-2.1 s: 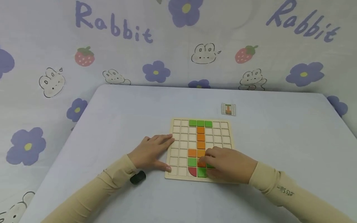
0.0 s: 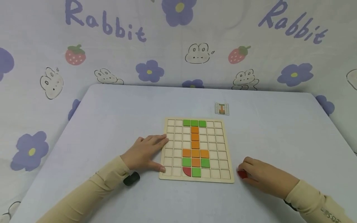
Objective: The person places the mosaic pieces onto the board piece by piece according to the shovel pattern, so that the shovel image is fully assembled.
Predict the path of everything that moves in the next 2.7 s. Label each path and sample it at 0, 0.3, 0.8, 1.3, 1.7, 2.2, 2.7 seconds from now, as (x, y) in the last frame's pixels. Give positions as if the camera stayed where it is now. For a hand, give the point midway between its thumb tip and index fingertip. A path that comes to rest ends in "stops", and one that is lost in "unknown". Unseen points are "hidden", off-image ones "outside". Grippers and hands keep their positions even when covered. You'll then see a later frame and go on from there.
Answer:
red quarter-circle mosaic piece: (243, 174) (244, 169) (229, 163) (212, 171) (207, 177) (206, 174) (205, 173)
right hand: (239, 170) (240, 166) (228, 160) (211, 165) (206, 173) (205, 169) (206, 169)

